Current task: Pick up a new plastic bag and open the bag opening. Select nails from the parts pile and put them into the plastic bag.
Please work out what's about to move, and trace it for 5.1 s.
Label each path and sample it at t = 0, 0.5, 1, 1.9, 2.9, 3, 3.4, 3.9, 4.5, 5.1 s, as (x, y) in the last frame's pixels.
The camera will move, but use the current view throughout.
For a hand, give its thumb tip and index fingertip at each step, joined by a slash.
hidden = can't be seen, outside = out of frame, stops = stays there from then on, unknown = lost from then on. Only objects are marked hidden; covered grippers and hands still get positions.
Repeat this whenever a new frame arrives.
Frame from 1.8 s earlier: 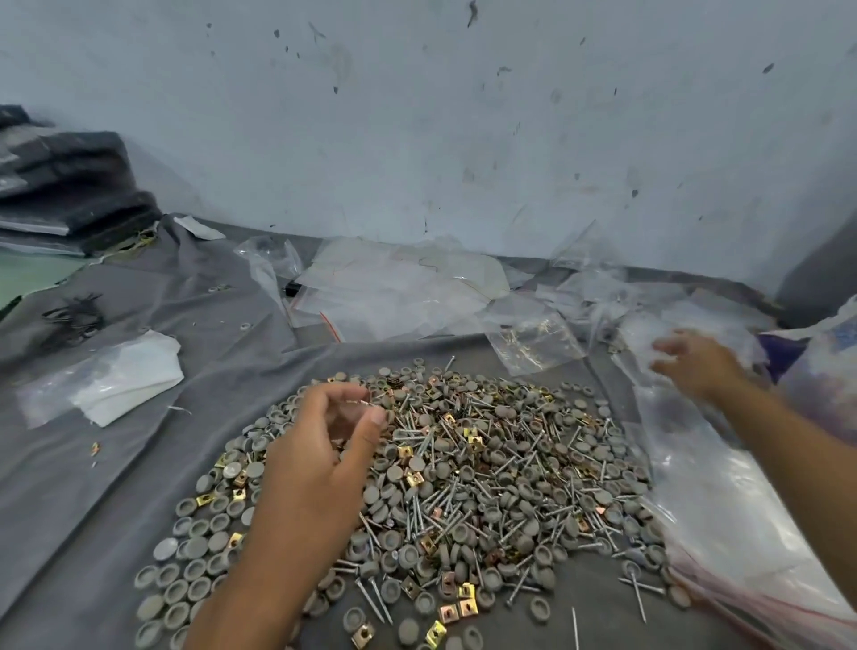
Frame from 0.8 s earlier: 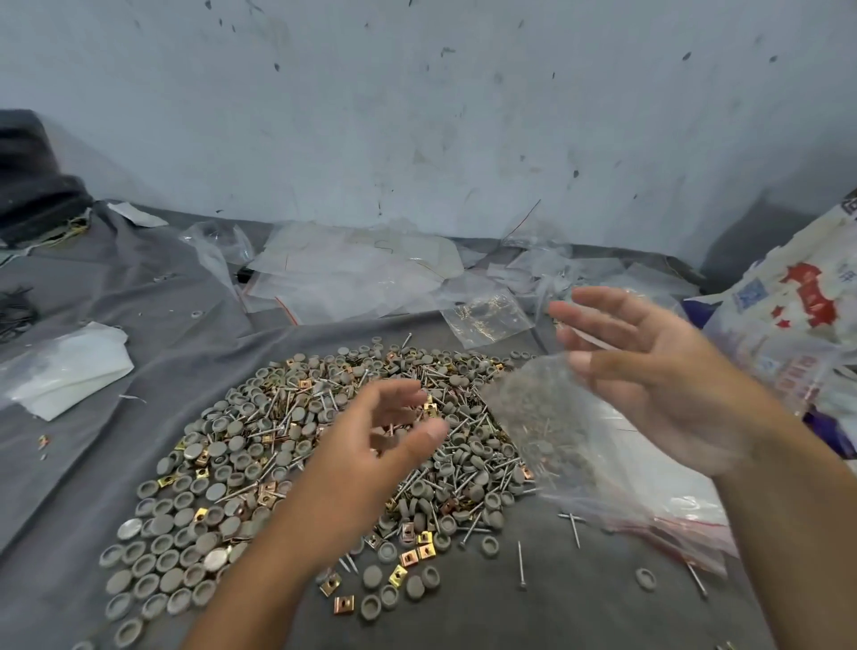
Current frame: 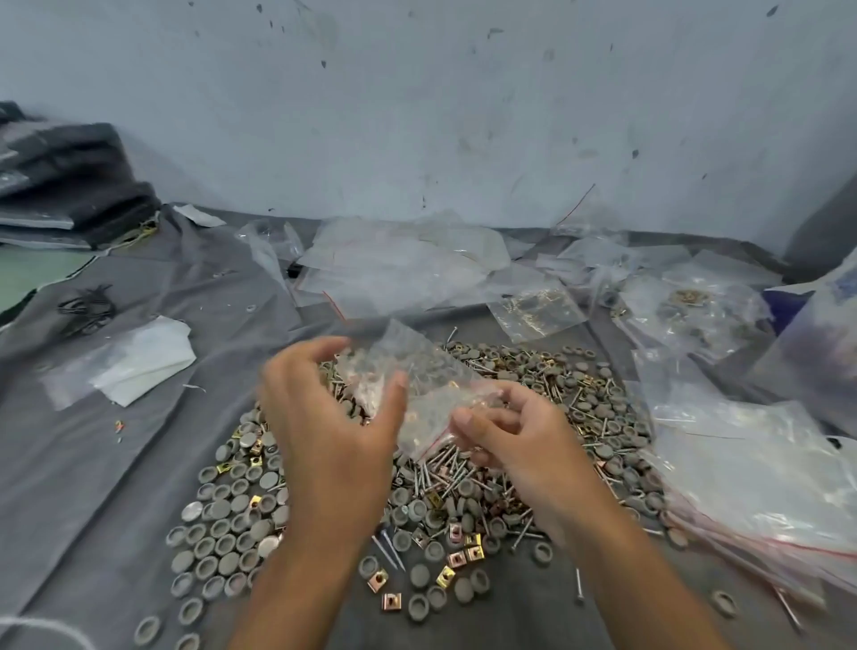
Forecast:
clear zip bag with red seal strip: (412, 385) (424, 396) (408, 379) (397, 388) (404, 392) (403, 392) (401, 391) (409, 400) (421, 409) (411, 404)
steel nail: hidden hidden hidden hidden hidden hidden hidden (454, 398) (434, 403) hidden
left hand: (409, 366)/(358, 344) (408, 417)/(407, 399) (381, 413)/(403, 388) (390, 413)/(399, 393) (410, 415)/(411, 365) (411, 413)/(412, 363) (409, 415)/(409, 362) (418, 422)/(417, 367) (434, 429)/(432, 381) (426, 425)/(427, 366)
right hand: (452, 414)/(461, 392) (424, 398)/(453, 369) (403, 448)/(430, 407) (434, 434)/(436, 433) (435, 467)/(433, 439) (438, 455)/(422, 431) (447, 463)/(438, 450) (469, 399)/(454, 395) (435, 420)/(425, 388) (459, 474)/(441, 448)

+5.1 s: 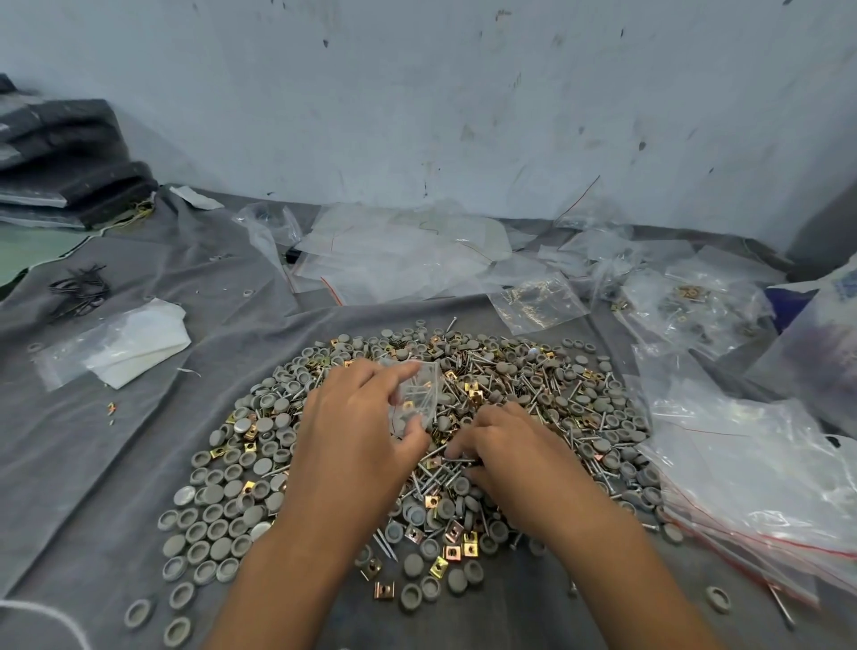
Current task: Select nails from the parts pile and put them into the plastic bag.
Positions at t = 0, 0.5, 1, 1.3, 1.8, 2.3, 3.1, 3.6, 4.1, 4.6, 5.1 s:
clear zip bag with red seal strip: (408, 393) (408, 391) (412, 393) (413, 398) (406, 388) (410, 395) (389, 384) (412, 409) stops
steel nail: hidden (443, 447) (449, 382) (425, 393) hidden hidden hidden hidden hidden hidden hidden
small bunch of grey plastic caps: hidden hidden hidden hidden hidden hidden (474, 507) (469, 427) (431, 388) hidden hidden
left hand: (423, 414)/(425, 355) (421, 411)/(420, 352) (426, 414)/(427, 354) (425, 417)/(425, 359) (422, 407)/(419, 347) (423, 413)/(424, 354) (399, 381)/(397, 364) (434, 422)/(425, 364) (430, 416)/(417, 364) stops
right hand: (455, 464)/(438, 438) (453, 435)/(451, 430) (466, 381)/(457, 379) (430, 402)/(426, 381) (439, 373)/(445, 362) (429, 392)/(431, 377) (466, 515)/(449, 482) (466, 433)/(458, 429) (427, 403)/(431, 385) (410, 425)/(425, 413) (441, 520)/(433, 494)

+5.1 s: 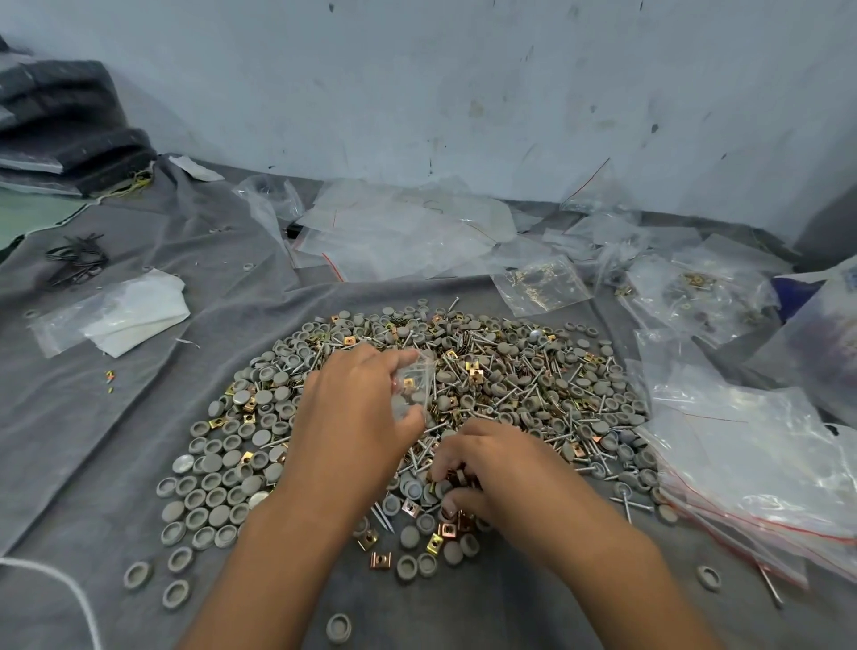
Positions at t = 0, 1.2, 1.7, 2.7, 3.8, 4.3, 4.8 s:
clear zip bag with red seal strip: (410, 383) (405, 379) (403, 379) (411, 384) (410, 367) (381, 355) (389, 363)
small bunch of grey plastic caps: hidden (438, 447) (421, 480) (444, 363) hidden hidden hidden
left hand: (428, 397)/(422, 334) (425, 394)/(415, 332) (422, 390)/(413, 331) (433, 392)/(426, 334) (417, 371)/(430, 319) (397, 361)/(396, 307) (409, 371)/(410, 314)
right hand: (439, 494)/(431, 469) (431, 444)/(416, 438) (404, 479)/(407, 471) (427, 364)/(427, 342) (442, 356)/(434, 331) (412, 423)/(413, 389) (434, 372)/(430, 365)

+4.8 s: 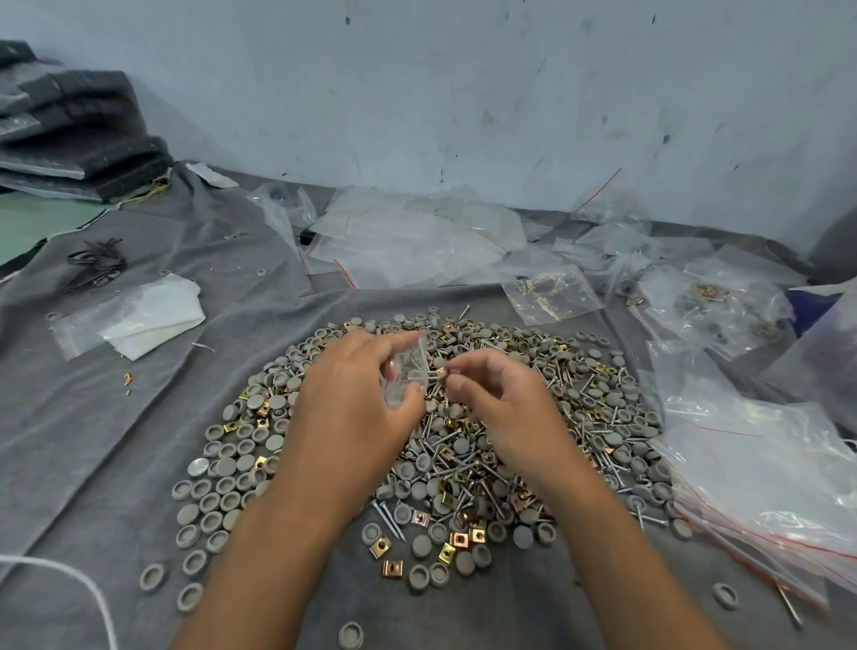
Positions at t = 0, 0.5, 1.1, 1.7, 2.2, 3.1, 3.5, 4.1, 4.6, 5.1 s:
clear zip bag with red seal strip: (404, 371) (425, 385) (412, 371) (409, 371) (412, 375) (423, 383) (422, 382) (417, 373) (425, 381) (424, 384)
left hand: (424, 380)/(425, 322) (442, 390)/(452, 351) (427, 385)/(432, 328) (427, 384)/(431, 326) (430, 385)/(434, 327) (443, 396)/(448, 335) (444, 396)/(446, 333) (434, 391)/(435, 325) (448, 397)/(448, 330) (442, 399)/(446, 341)
right hand: (448, 380)/(444, 374) (437, 382)/(439, 365) (439, 426)/(445, 409) (466, 397)/(461, 393) (454, 425)/(464, 405) (436, 377)/(438, 371) (437, 372)/(434, 358) (484, 390)/(472, 363) (477, 375)/(483, 349) (440, 382)/(433, 357)

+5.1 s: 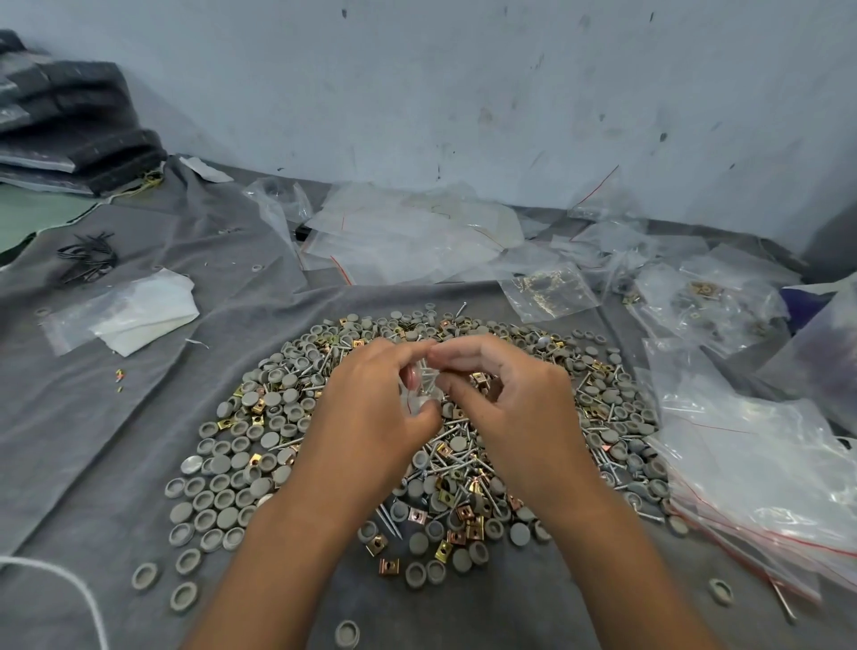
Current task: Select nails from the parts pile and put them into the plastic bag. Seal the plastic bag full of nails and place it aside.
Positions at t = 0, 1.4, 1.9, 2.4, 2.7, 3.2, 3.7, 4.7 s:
clear zip bag with red seal strip: (422, 381) (445, 390) (456, 371) (457, 414) (452, 413) (448, 421) (452, 405) (453, 410)
left hand: (440, 396)/(444, 338) (423, 323)/(408, 318) (420, 332)/(418, 317) (474, 371)/(444, 335) (470, 365)/(442, 326) (463, 365)/(436, 332) (473, 365)/(439, 322) (468, 367)/(438, 322)
right hand: (437, 379)/(431, 353) (500, 331)/(490, 347) (511, 325)/(498, 335) (476, 348)/(474, 366) (475, 354)/(469, 360) (465, 364)/(463, 365) (480, 358)/(476, 366) (475, 364)/(465, 363)

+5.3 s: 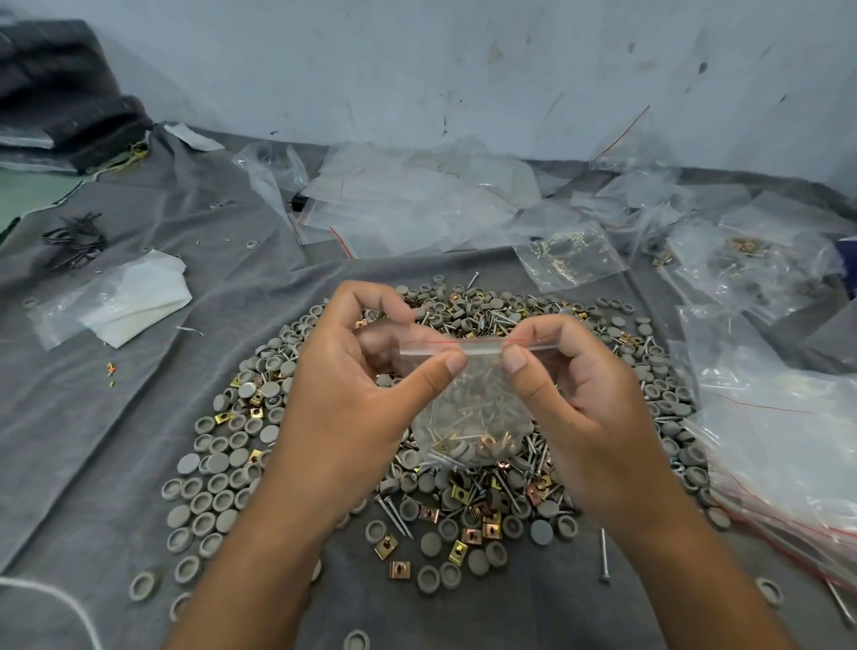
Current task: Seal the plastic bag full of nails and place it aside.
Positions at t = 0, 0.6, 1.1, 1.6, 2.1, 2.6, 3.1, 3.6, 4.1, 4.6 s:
clear zip bag with red seal strip: (471, 403) (490, 390) (476, 397) (473, 404) (469, 396) (498, 393) (710, 183) (751, 248) stops
empty clear zip bag with red seal strip: hidden hidden hidden hidden hidden (838, 460) (838, 460) (838, 460) (838, 460) outside
left hand: (465, 356)/(416, 314) (453, 343)/(399, 301) (453, 353)/(415, 308) (474, 353)/(425, 310) (450, 344)/(380, 324) (476, 364)/(414, 341) (425, 321)/(406, 297) (407, 328)/(391, 305) (427, 340)/(410, 310) (432, 342)/(411, 310)
right hand: (507, 349)/(500, 350) (515, 338)/(525, 324) (507, 346)/(525, 309) (480, 359)/(517, 301) (524, 346)/(567, 296) (481, 379)/(486, 315) (747, 135)/(742, 137) (757, 436)/(760, 388) (785, 541)/(770, 447) (824, 514)/(846, 481)

